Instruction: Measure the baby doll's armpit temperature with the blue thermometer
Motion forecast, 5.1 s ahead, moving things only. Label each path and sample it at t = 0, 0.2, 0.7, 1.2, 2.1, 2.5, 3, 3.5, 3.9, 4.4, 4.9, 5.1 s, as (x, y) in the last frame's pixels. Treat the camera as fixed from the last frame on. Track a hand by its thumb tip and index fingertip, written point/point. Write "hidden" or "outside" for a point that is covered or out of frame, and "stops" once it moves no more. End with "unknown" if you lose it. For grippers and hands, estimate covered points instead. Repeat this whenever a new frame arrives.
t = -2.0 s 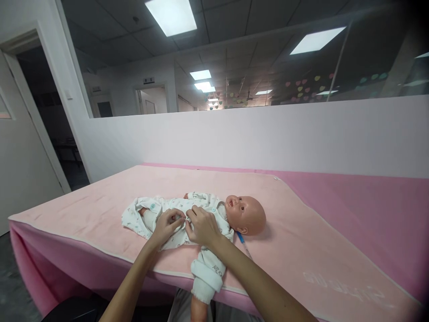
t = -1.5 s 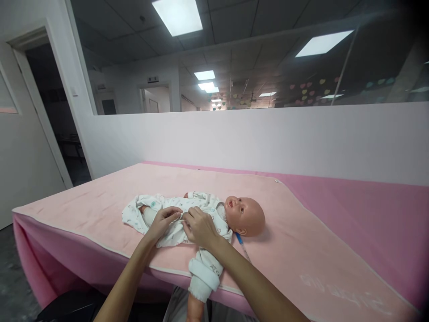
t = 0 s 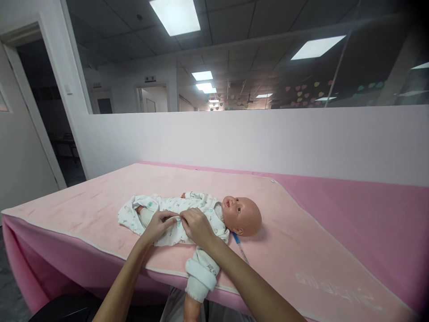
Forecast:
blue-tipped thermometer: (240, 246) (240, 246) (240, 246) (240, 246) (240, 246) (240, 246) (240, 246) (240, 246) (246, 245) (270, 164) (268, 140) (264, 137)
left hand: (177, 218)/(181, 215) (177, 217)/(180, 216) (177, 216)/(178, 214) (179, 216)/(179, 218) (182, 214)/(182, 216) (195, 213)/(192, 217) (180, 210)/(178, 210) (175, 211)/(176, 210) stops
right hand: (182, 218)/(181, 219) (183, 216)/(181, 218) (183, 216)/(182, 218) (188, 211)/(189, 215) (197, 211)/(196, 214) (203, 208)/(202, 210) (230, 228)/(225, 230) (257, 264)/(254, 270) (265, 236)/(276, 264) (265, 170)/(282, 188) (276, 148)/(292, 162) (275, 139)/(279, 160)

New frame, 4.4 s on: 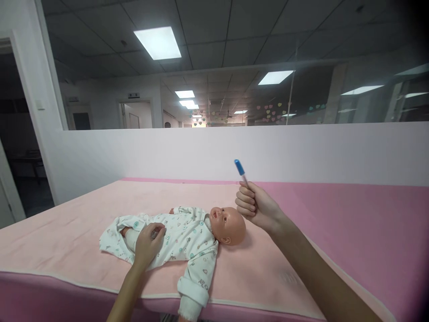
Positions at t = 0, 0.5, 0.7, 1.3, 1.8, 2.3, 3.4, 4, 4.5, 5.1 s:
blue-tipped thermometer: (244, 177) (241, 157) (237, 155) (240, 168) (210, 224) (225, 214) (227, 250) stops
left hand: (163, 228)/(164, 228) (163, 228)/(164, 228) (163, 228)/(164, 228) (163, 228)/(164, 228) (163, 228)/(164, 227) (163, 228)/(164, 228) (163, 228)/(164, 228) (195, 220)/(195, 219) (196, 225)/(198, 222) (192, 219)/(196, 222)
right hand: (241, 182)/(255, 196) (248, 163)/(260, 174) (245, 156)/(250, 173) (231, 176)/(248, 190) (220, 198)/(238, 205) (232, 199)/(251, 208) (242, 239)/(251, 259) (220, 230)/(221, 236) (198, 224)/(189, 216) (199, 225)/(192, 218)

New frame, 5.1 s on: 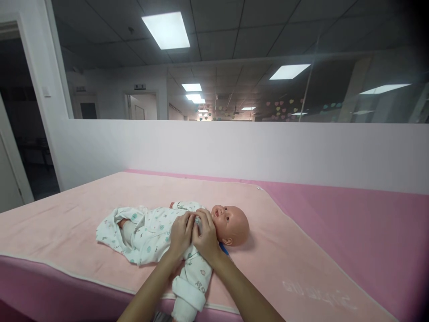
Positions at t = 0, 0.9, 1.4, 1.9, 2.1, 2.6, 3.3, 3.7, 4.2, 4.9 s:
left hand: (193, 215)/(197, 218) (193, 214)/(197, 219) (193, 215)/(195, 220) (192, 215)/(195, 220) (193, 215)/(196, 219) (184, 217)/(188, 219) (180, 226)/(182, 229) (178, 222)/(182, 225) (179, 223)/(182, 228) (164, 230)/(166, 230)
right hand: (199, 222)/(192, 214) (199, 221)/(193, 215) (197, 221)/(191, 212) (197, 220)/(192, 214) (198, 219)/(194, 209) (201, 220)/(196, 213) (189, 227)/(185, 230) (185, 226)/(184, 229) (187, 226)/(186, 224) (188, 225)/(188, 230)

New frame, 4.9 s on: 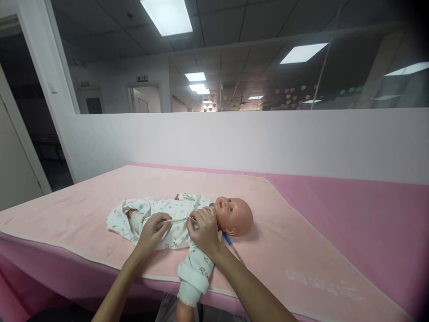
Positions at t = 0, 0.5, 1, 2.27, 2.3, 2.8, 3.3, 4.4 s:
blue-tipped thermometer: (232, 245) (232, 245) (232, 245) (232, 245) (232, 245) (232, 248) (227, 219) hidden
white patterned baby onesie: (172, 224) (172, 223) (172, 224) (180, 225) (181, 225) (178, 225) stops
left hand: (169, 220)/(171, 221) (173, 223)/(175, 216) (166, 222)/(171, 220) (199, 198)/(199, 202) (197, 194)/(198, 198) (196, 188)/(194, 193) (192, 189)/(191, 195) (193, 192)/(189, 197)
right hand: (192, 217)/(192, 221) (192, 216)/(192, 221) (191, 217)/(191, 220) (256, 257)/(254, 256) (255, 260)/(255, 259) (250, 269)/(252, 268) (262, 231)/(259, 229) (205, 198)/(203, 193)

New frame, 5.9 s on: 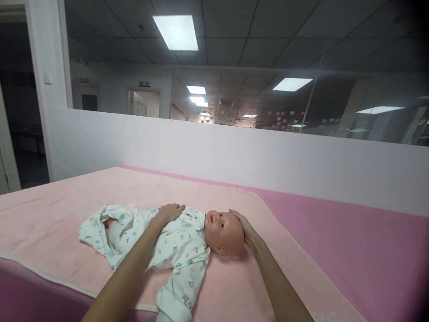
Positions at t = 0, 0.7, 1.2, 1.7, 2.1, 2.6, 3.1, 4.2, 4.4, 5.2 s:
left hand: (186, 205)/(182, 212) (185, 206)/(180, 214) (185, 205)/(180, 212) (185, 205)/(180, 212) (184, 205)/(180, 212) (185, 205)/(180, 212) (184, 205)/(180, 212) (191, 216)/(192, 212) (192, 228)/(198, 220) (186, 199)/(188, 201)
right hand: (229, 210)/(220, 218) (229, 208)/(223, 206) (229, 209)/(225, 204) (229, 209)/(225, 204) (230, 210)/(221, 212) (230, 210)/(222, 214) (230, 209)/(222, 212) (230, 209)/(221, 213) (230, 209)/(221, 213) (197, 211)/(195, 211)

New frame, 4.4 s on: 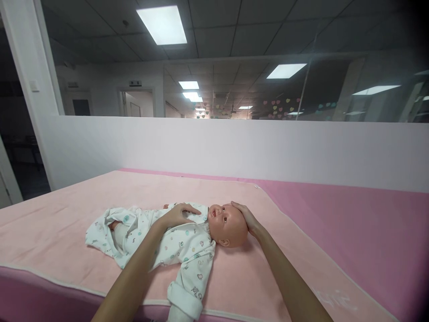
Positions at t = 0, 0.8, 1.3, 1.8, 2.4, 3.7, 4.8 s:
blue-tipped thermometer: hidden hidden (203, 190) (182, 199) (193, 213) (226, 254) (226, 254)
left hand: (195, 223)/(201, 215) (187, 196)/(189, 198) (190, 210)/(195, 209) (164, 196)/(168, 203) (200, 218)/(201, 218) (194, 205)/(195, 206) (192, 222)/(197, 215)
right hand: (231, 201)/(222, 206) (199, 206)/(197, 207) (223, 179)/(222, 183) (205, 195)/(202, 196) (219, 218)/(217, 213) (193, 225)/(185, 208) (197, 219)/(192, 213)

